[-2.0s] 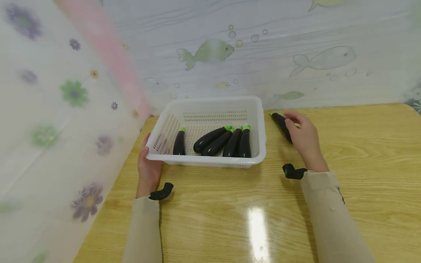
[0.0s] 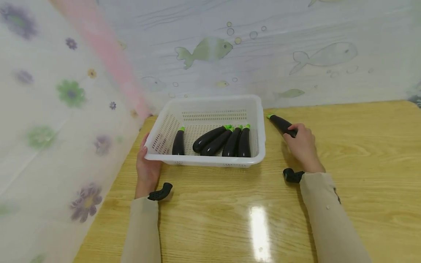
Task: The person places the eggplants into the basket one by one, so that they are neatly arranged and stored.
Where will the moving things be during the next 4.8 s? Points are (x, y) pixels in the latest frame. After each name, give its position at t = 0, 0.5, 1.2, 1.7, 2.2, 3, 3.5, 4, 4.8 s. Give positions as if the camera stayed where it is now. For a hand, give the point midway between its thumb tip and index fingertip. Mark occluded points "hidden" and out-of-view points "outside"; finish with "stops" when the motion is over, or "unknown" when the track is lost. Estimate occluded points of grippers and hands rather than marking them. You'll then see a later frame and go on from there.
dark purple eggplant with green stem: (283, 126) (282, 125) (285, 129) (288, 124) (295, 126) (299, 125) (295, 125) (295, 119) (296, 113)
right hand: (285, 131) (280, 131) (285, 134) (292, 125) (299, 122) (300, 119) (297, 118) (298, 112) (298, 105)

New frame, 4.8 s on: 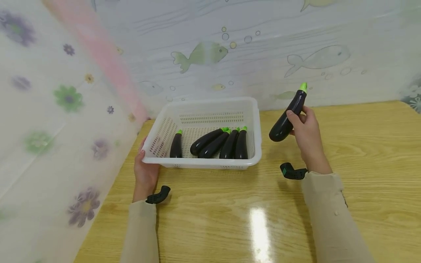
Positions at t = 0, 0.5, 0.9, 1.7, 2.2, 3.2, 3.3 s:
dark purple eggplant with green stem: (291, 115) (288, 114) (280, 116) (255, 123) (238, 120) (216, 116) (213, 117)
right hand: (293, 107) (289, 105) (281, 106) (256, 109) (238, 105) (214, 103) (211, 105)

